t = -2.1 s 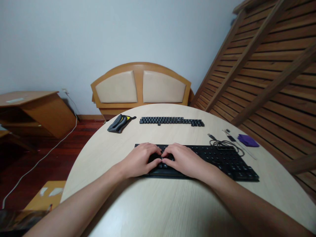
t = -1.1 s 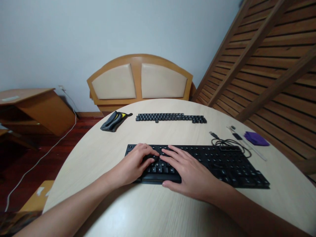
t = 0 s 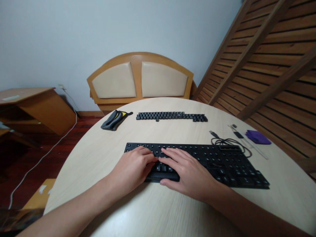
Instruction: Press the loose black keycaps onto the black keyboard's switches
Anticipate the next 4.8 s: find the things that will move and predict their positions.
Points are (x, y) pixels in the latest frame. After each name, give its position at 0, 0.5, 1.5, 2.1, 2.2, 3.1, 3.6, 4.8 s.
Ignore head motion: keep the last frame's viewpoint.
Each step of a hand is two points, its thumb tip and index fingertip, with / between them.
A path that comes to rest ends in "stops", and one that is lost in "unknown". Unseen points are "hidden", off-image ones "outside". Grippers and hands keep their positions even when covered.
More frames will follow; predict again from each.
black keycap: (157, 120) (157, 120) (157, 120) (157, 120) (157, 120) (158, 128) (159, 134) (157, 161)
left hand: (152, 162)/(157, 164) (151, 161)/(158, 161) (152, 163)/(157, 166) (154, 145)/(155, 146) (153, 136)/(153, 136) unknown
right hand: (162, 182)/(158, 160) (162, 182)/(158, 161) (162, 183)/(159, 162) (162, 183)/(159, 163) (162, 183)/(159, 163) (162, 185)/(159, 163) (166, 181)/(160, 158) (166, 187)/(164, 152)

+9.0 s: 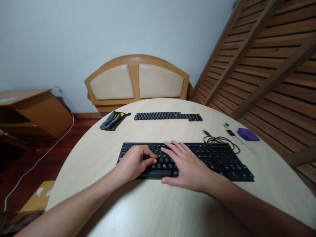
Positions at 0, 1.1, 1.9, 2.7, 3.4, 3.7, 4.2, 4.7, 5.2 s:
black keyboard: (182, 161) (182, 161) (177, 161) (150, 159) (147, 155) (147, 155) (144, 155) stops
black keycap: (190, 120) (190, 120) (190, 120) (190, 120) (191, 119) (190, 124) (192, 147) (187, 154) (188, 155)
left hand: (155, 160)/(158, 161) (154, 161)/(157, 161) (163, 180)/(162, 145) (166, 166)/(163, 143) (163, 162)/(159, 141) (162, 162)/(159, 141) (166, 170)/(166, 145) (166, 172)/(165, 149) unknown

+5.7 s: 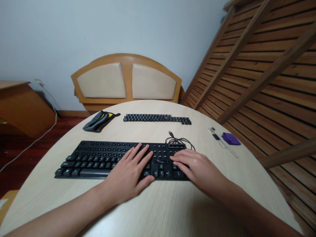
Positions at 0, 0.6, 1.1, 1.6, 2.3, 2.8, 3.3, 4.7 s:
black keyboard: (129, 159) (129, 159) (129, 159) (129, 159) (129, 159) (123, 162) (118, 163) (118, 162)
black keycap: (173, 161) hidden hidden hidden hidden (167, 165) (167, 165) hidden
black keycap: (184, 123) (184, 123) (184, 123) (184, 123) (184, 123) (184, 123) (184, 123) (185, 130)
left hand: (153, 178)/(153, 153) (154, 177)/(153, 154) (154, 177)/(153, 154) (155, 178)/(153, 154) (154, 177)/(153, 154) (148, 179)/(148, 155) (159, 187)/(165, 165) (168, 185)/(167, 167)
right hand: (176, 161)/(171, 161) (176, 162)/(169, 162) (175, 161)/(169, 162) (175, 161)/(170, 161) (175, 161)/(170, 161) (177, 155)/(173, 142) (177, 149)/(171, 143) (185, 132)/(184, 131)

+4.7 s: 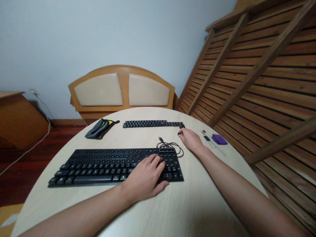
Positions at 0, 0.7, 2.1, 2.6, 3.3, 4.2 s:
black keyboard: (121, 165) (119, 166) (114, 168) (112, 169) stops
black keycap: (179, 134) (173, 152) hidden (163, 163) (161, 162) (163, 165)
left hand: (167, 182)/(165, 166) (162, 180)/(164, 165) (157, 166)/(158, 165) (161, 163)/(162, 167) (159, 165)/(162, 160) (159, 167)/(160, 165)
right hand: (180, 135)/(179, 134) (173, 153)/(170, 152) (170, 190)/(161, 152) (164, 165)/(161, 161) (168, 157)/(165, 157) (164, 168)/(161, 165)

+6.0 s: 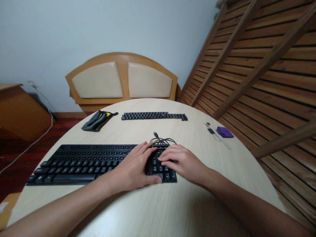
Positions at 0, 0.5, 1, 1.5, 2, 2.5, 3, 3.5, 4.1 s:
left hand: (161, 182)/(157, 150) (161, 183)/(157, 150) (161, 182)/(157, 149) (159, 187)/(157, 149) (158, 192)/(157, 147) stops

